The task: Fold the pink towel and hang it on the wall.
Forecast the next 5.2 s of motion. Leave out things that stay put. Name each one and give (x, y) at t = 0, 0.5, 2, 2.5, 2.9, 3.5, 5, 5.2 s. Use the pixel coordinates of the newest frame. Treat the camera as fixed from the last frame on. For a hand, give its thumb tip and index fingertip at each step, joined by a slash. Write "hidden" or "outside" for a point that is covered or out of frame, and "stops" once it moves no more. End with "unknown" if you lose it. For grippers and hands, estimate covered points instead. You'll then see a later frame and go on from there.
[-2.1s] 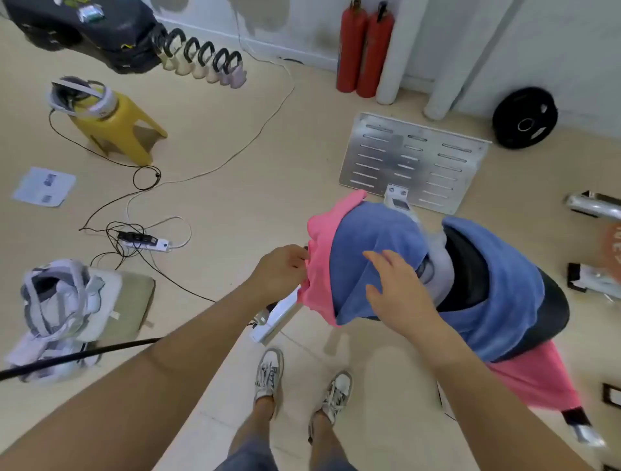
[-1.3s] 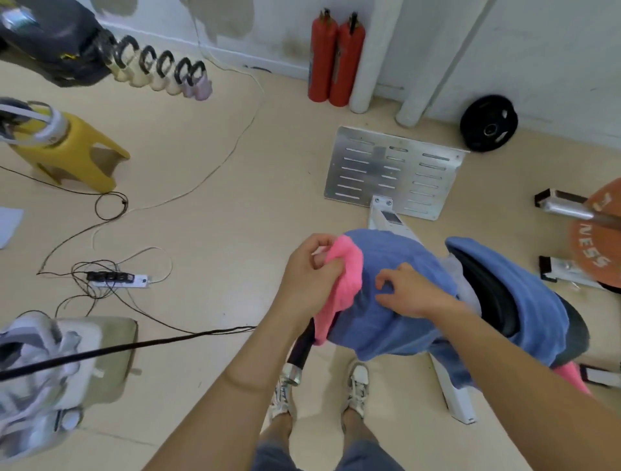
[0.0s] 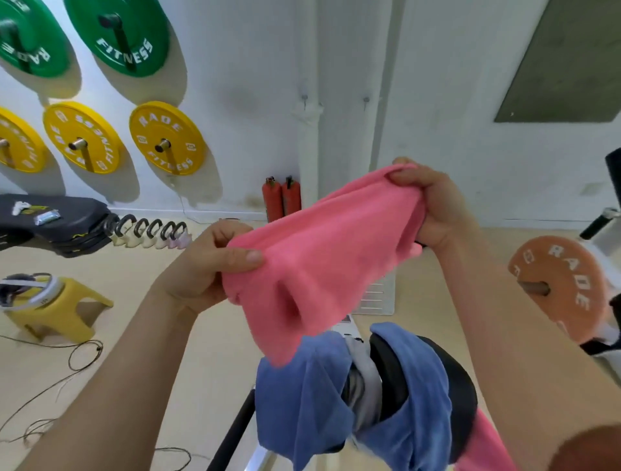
pink towel: (325, 254) (363, 286) (362, 266) (351, 297) (337, 303) (321, 307) (316, 300) (321, 296)
left hand: (265, 262)/(237, 265) (357, 235)/(363, 242) (345, 235)/(348, 210) (354, 246)/(351, 242) (351, 262)/(359, 239) (285, 261)/(318, 244) (316, 233)/(313, 234) (300, 286)/(275, 302)
right hand: (385, 182)/(398, 180) (412, 185)/(389, 184) (368, 229)/(360, 223) (361, 231)/(348, 236) (355, 238)/(345, 245) (335, 240)/(316, 245) (306, 233)/(303, 226) (326, 199)/(321, 198)

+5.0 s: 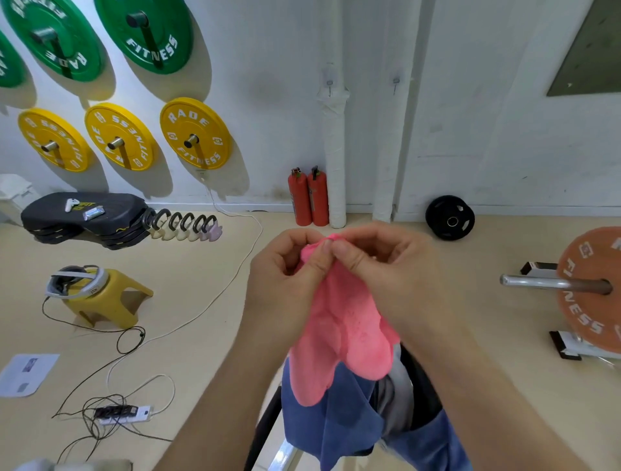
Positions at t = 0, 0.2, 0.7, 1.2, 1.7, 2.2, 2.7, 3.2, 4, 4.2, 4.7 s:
pink towel: (340, 320) (346, 309) (281, 282) (282, 343) (341, 198) (340, 338) (329, 374) (332, 376) (334, 361) (332, 361) (330, 350)
left hand: (340, 244)/(336, 245) (323, 297)/(297, 313) (207, 285)/(205, 280) (221, 311)/(198, 313) (250, 185)/(253, 174) (265, 341)/(269, 332) (258, 386)/(261, 385) (275, 408)/(285, 400) (385, 391)/(386, 392) (384, 407)/(381, 411) (385, 365)/(398, 367)
right hand: (328, 244)/(324, 238) (351, 201)/(346, 201) (377, 191)/(370, 198) (386, 226)/(379, 231) (419, 170)/(415, 163) (408, 363)/(401, 362) (386, 432)/(395, 427) (379, 425)/(386, 423) (393, 410)/(404, 406) (394, 407)/(406, 399) (403, 386)/(407, 373)

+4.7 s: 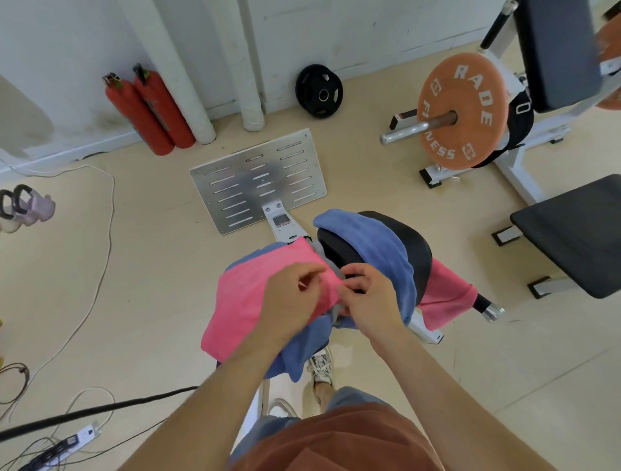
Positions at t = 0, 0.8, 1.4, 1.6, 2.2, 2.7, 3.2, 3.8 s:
pink towel: (254, 293) (299, 204) (246, 236) (264, 301) (264, 282) (279, 280) (254, 275) (230, 254)
left hand: (317, 279)/(330, 273) (242, 193)/(221, 185) (161, 282)/(169, 273) (187, 388)/(197, 361) (200, 273)/(198, 287) (308, 250)/(311, 246) (306, 251)/(315, 244) (216, 222)/(216, 209)
right hand: (340, 288)/(340, 274) (352, 141)/(341, 126) (356, 234)/(339, 231) (360, 308)/(343, 307) (329, 238)/(319, 239) (309, 241)/(313, 237) (310, 249)/(313, 252) (218, 211)/(214, 203)

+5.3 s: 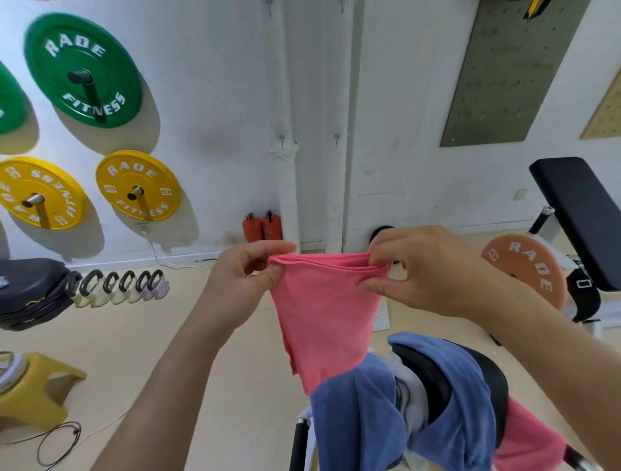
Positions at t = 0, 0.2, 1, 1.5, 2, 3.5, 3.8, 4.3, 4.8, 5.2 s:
pink towel: (325, 313) (332, 318) (344, 284) (354, 359) (356, 365) (282, 389) (238, 387) (225, 399) (219, 389) (229, 390)
left hand: (283, 269)/(295, 247) (281, 277)/(291, 266) (309, 258)/(326, 250) (327, 391)/(350, 384) (366, 403)/(363, 411) (242, 376)/(251, 385) (232, 361)/(238, 369) (232, 353)/(234, 338) (242, 330)/(235, 323) (226, 402)/(200, 400)
right hand: (359, 282)/(375, 278) (360, 275)/(378, 269) (365, 254)/(355, 246) (398, 382)/(380, 384) (380, 401)/(381, 401) (295, 351)/(295, 335) (258, 334)/(245, 313) (233, 332)/(246, 322) (220, 337)/(242, 331) (246, 332)/(249, 335)

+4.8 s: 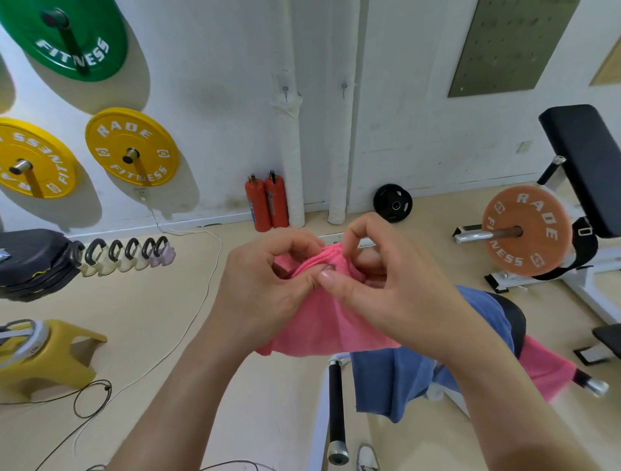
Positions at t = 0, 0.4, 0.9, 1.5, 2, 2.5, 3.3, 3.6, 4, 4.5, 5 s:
pink towel: (325, 316) (327, 318) (322, 301) (321, 242) (150, 241) (115, 180) (235, 71) (232, 44) (233, 12) outside outside
left hand: (333, 263)/(327, 256) (322, 330)/(292, 332) (271, 272)/(256, 273) (315, 189)/(317, 187) (121, 187)/(123, 180) (41, 110)/(49, 116) (208, 31)/(208, 22) (212, 9)/outside outside outside outside
right hand: (322, 267)/(346, 260) (335, 266)/(348, 265) (364, 229)/(376, 234) (349, 214)/(351, 211) (157, 239)/(190, 239) (88, 183)/(116, 171) (238, 46)/(254, 21) (240, 22)/(245, 21) outside outside outside

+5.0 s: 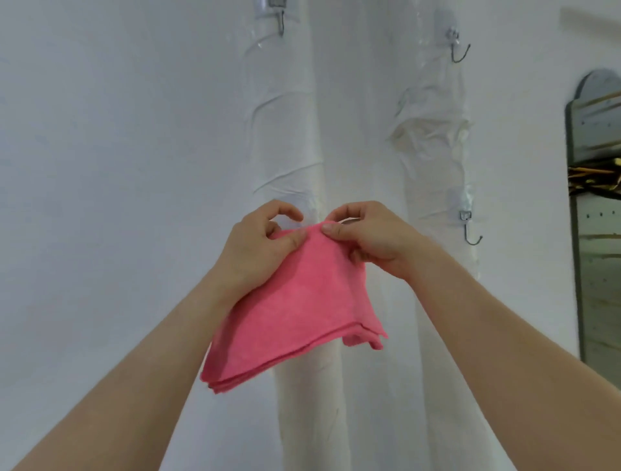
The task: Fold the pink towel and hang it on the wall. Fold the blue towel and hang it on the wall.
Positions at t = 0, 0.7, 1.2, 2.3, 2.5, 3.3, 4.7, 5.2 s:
pink towel: (301, 306) (311, 337) (319, 340) (303, 345) (303, 345) hidden hidden hidden
left hand: (306, 228)/(305, 223) (295, 270)/(303, 257) (291, 299)/(308, 281) outside unknown
right hand: (320, 231)/(324, 228) (318, 264)/(310, 269) (318, 298)/(305, 267) outside unknown

